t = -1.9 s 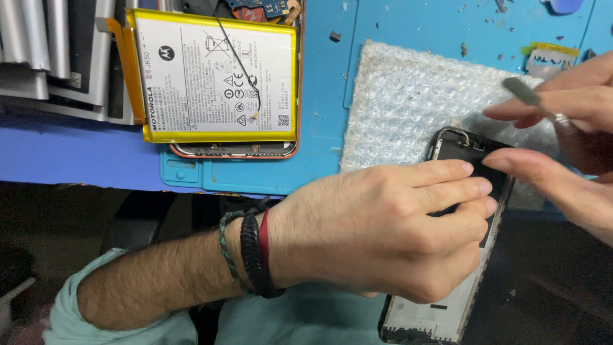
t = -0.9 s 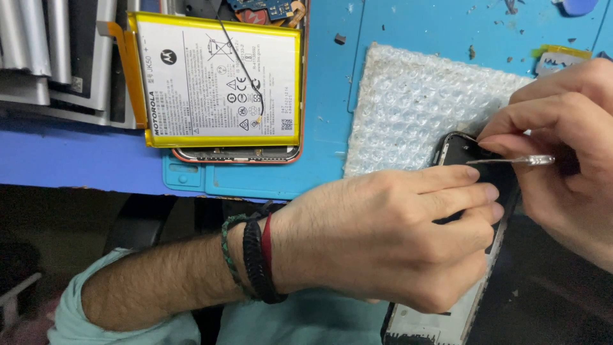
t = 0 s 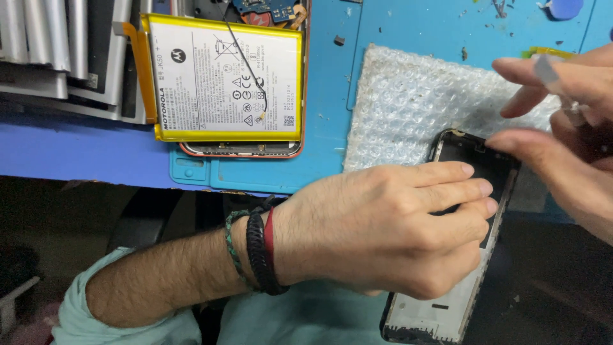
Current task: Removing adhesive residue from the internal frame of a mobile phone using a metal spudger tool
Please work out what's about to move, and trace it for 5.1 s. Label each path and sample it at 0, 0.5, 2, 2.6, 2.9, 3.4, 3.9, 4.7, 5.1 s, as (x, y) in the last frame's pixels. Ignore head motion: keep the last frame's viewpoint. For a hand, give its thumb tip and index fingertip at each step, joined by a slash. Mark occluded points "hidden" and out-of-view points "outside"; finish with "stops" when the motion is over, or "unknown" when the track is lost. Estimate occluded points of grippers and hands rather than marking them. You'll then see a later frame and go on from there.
black and silver phone frame: (450, 240) (448, 239) (449, 238) (449, 237) (449, 238) (451, 240) (507, 270) (469, 152) (479, 156)
metal spudger: (573, 111) (507, 139) (512, 122) (539, 113) (592, 91) (568, 113) (565, 126) outside outside
strand of adhesive residue: (455, 132) hidden hidden (457, 133) (487, 124) hidden hidden hidden hidden
left hand: (469, 234)/(472, 231) (475, 238)/(471, 226) (473, 238)/(476, 230) (468, 236)/(468, 236) (468, 232)/(469, 231) (465, 238)/(474, 230) (528, 311)/(549, 302) (529, 200)/(570, 175) (501, 213)/(534, 183)
right hand: (497, 128)/(503, 71) (459, 114)/(447, 118) (441, 139)/(428, 128) (484, 116)/(485, 114) (518, 103)/(511, 113) (497, 140)/(496, 81) (507, 134)/(492, 120) (585, 156)/(570, 158) (587, 128)/(567, 126)

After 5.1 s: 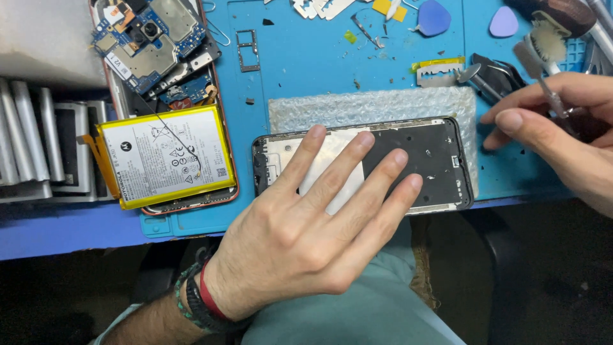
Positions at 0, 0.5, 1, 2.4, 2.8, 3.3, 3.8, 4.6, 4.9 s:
black and silver phone frame: (364, 170) (360, 170) (358, 170) (351, 170) (351, 170) (345, 170) stops
metal spudger: (561, 111) (501, 112) (492, 150) (579, 179) (558, 159) (541, 168) (536, 162) (530, 161) (524, 160)
left hand: (386, 214)/(417, 183) (375, 222)/(408, 185) (374, 219)/(405, 185) (377, 224)/(397, 185) (382, 213)/(397, 185) (392, 192)/(393, 188) (387, 195)/(390, 191) (381, 195)/(390, 189) (382, 192)/(391, 186)
right hand: (497, 115)/(485, 116) (436, 123)/(436, 101) (454, 118)/(454, 113) (552, 205)/(541, 172) (495, 144)/(510, 145) (497, 174)/(470, 149) (508, 175)/(480, 146) (502, 174)/(475, 146) (496, 172)/(468, 145)

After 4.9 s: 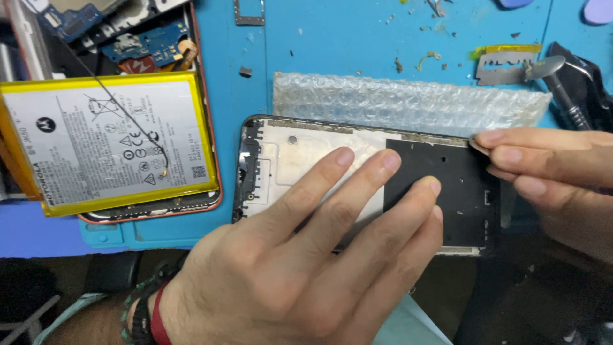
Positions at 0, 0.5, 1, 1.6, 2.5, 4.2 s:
metal spudger: (570, 182) (571, 177) (572, 158) (570, 153) (568, 148) (584, 141)
left hand: (423, 233)/(429, 218) (416, 241)/(427, 217) (412, 253)/(423, 217) (408, 261)/(424, 220) (403, 270)/(420, 218) (410, 254)/(421, 217)
right hand: (530, 190)/(503, 153) (533, 185)/(503, 147) (529, 160)/(508, 148) (539, 165)/(512, 141) (537, 153)/(533, 158) (556, 128)/(511, 110)

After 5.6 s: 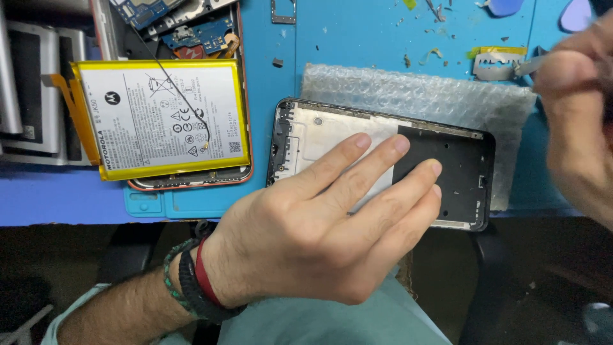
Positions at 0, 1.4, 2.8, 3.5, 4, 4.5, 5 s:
metal spudger: hidden (570, 180) (566, 184) (544, 173) (562, 168) (539, 158) (543, 165)
left hand: (418, 220)/(429, 192) (439, 206)/(441, 190) (432, 209)/(434, 189) (422, 220)/(429, 191) (425, 219)/(429, 193) (420, 222)/(427, 195) (420, 216)/(418, 197)

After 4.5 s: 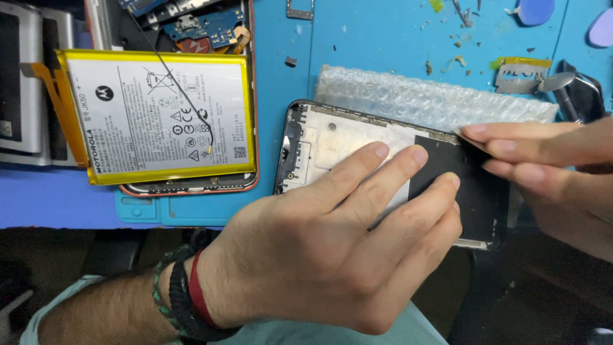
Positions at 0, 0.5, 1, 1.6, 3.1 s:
metal spudger: (551, 172) (554, 179) (543, 167) (548, 159) hidden
left hand: (442, 244)/(445, 211) (439, 235)/(435, 212) (434, 238)/(437, 212) (438, 243)/(432, 211) (437, 244)/(427, 212)
right hand: (526, 182)/(497, 157) (533, 187)/(501, 156) (522, 177)/(487, 151) (527, 169)/(490, 147) (495, 133)/(471, 103)

